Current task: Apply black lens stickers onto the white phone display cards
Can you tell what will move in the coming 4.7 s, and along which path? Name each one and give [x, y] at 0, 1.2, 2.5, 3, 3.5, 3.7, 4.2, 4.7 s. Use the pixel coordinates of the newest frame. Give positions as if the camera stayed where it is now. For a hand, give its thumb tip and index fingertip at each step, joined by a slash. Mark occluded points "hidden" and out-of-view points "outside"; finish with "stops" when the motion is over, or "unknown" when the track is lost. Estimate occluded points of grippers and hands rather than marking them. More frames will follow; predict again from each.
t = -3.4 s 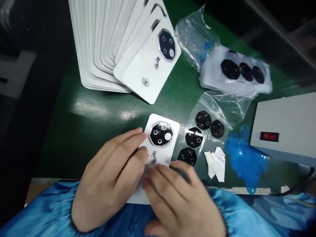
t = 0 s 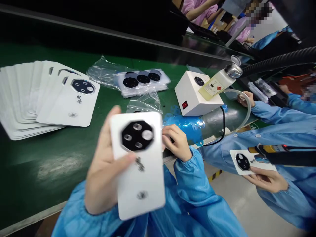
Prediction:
white phone display card: [138, 165] [113, 167] hidden hidden [123, 164] [132, 171] [131, 178] [130, 177]
small white wiping cloth: [164, 144] [167, 138] [242, 76] [236, 67] [234, 63] [166, 127] [140, 151] hidden
left hand: [141, 150]/[118, 112] [116, 145]/[100, 118] unknown
right hand: [161, 136]/[159, 134] [165, 126]/[168, 127] [241, 71]/[239, 74] [236, 61]/[238, 58] [236, 65]/[234, 68] [172, 123]/[167, 125] [143, 153]/[135, 159] [142, 153]/[136, 159]

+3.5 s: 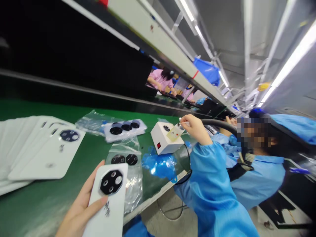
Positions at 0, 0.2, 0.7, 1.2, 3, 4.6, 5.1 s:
white phone display card: [107, 205] [115, 212] [115, 217] [115, 216] [115, 220] [121, 221] [118, 221]
small white wiping cloth: [179, 123] [144, 164] [122, 189] hidden [137, 195] [133, 196] [125, 196]
left hand: [117, 183]/[104, 162] [121, 186]/[107, 163] [119, 192]/[105, 165] [121, 194]/[106, 165] [120, 206]/[101, 170] [122, 207]/[108, 169] [126, 203]/[115, 169]
right hand: [180, 124]/[180, 125] [149, 160]/[146, 162] [128, 188]/[121, 195] [127, 189]/[121, 196] [141, 199]/[136, 199] [139, 192]/[134, 201] [131, 200]/[126, 202]

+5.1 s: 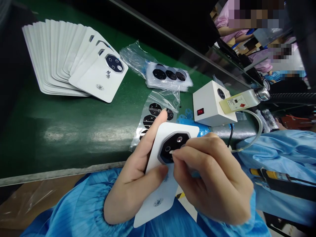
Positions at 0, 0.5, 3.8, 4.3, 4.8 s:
left hand: [175, 161]/[162, 116] [170, 158]/[167, 118] [175, 170]/[161, 118] [172, 162]/[177, 123] [168, 161]/[178, 123]
right hand: [179, 160]/[174, 160] [174, 154]/[167, 154] unknown

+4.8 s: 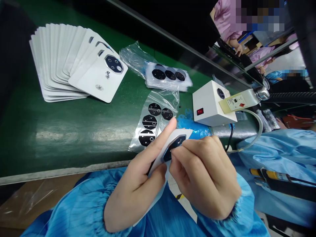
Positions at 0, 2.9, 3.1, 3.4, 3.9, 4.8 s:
white phone display card: [159, 174] [168, 178] [168, 178] [135, 155] [144, 156] [160, 165]
small white wiping cloth: hidden [187, 149] [199, 146] [190, 130] [176, 135] [176, 135]
left hand: [166, 161]/[175, 123] [178, 168]/[164, 117] [176, 166]/[161, 115] [135, 135]/[108, 90] [143, 139]/[123, 94] [160, 150]/[138, 100]
right hand: [178, 157]/[171, 156] [188, 152]/[190, 149] [196, 150]/[197, 155] [187, 129]/[186, 128] [168, 118]/[170, 112] [168, 120]/[170, 109]

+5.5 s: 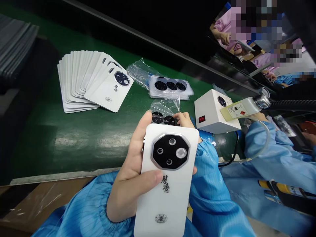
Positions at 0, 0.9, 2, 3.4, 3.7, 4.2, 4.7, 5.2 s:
white phone display card: [165, 184] [168, 181] [170, 181] [164, 170] [164, 170] [165, 171] [166, 171] [167, 177]
black lens sticker: [170, 120] [170, 121] [177, 118] [173, 147] [174, 147] [176, 148] [178, 148] [176, 150]
left hand: [168, 169]/[146, 116] [167, 170]/[144, 116] [171, 171]/[150, 120] [163, 148]/[158, 118] [164, 146]/[159, 118] [164, 146]/[160, 119] [163, 146]/[159, 118] [164, 149]/[158, 119]
right hand: [171, 127]/[173, 118] [171, 127]/[171, 117] [177, 124]/[180, 114] [176, 158]/[182, 137] [176, 158]/[181, 138] [178, 159]/[183, 140] [180, 159]/[182, 140] [183, 165]/[185, 143]

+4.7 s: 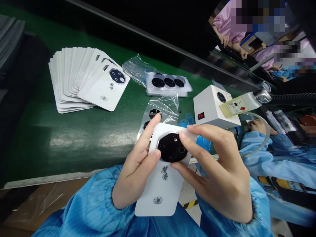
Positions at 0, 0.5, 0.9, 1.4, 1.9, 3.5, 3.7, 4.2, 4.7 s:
white phone display card: [163, 171] [164, 177] [163, 179] [162, 179] [164, 181] [169, 175] [170, 175] [175, 180] [175, 185]
black lens sticker: [172, 147] [174, 151] [173, 152] [173, 153] [173, 153] [175, 152] [176, 151] [176, 151] [175, 154]
left hand: [160, 144]/[155, 116] [160, 148]/[153, 117] [160, 148]/[155, 118] [162, 149]/[155, 117] [165, 154]/[154, 120] unknown
right hand: [178, 158]/[179, 138] [180, 164]/[182, 141] [180, 164]/[181, 139] [182, 165]/[181, 140] [181, 164]/[181, 141] [187, 140]/[184, 140] [185, 137]/[187, 141] [189, 149]/[186, 150] [190, 151]/[185, 152]

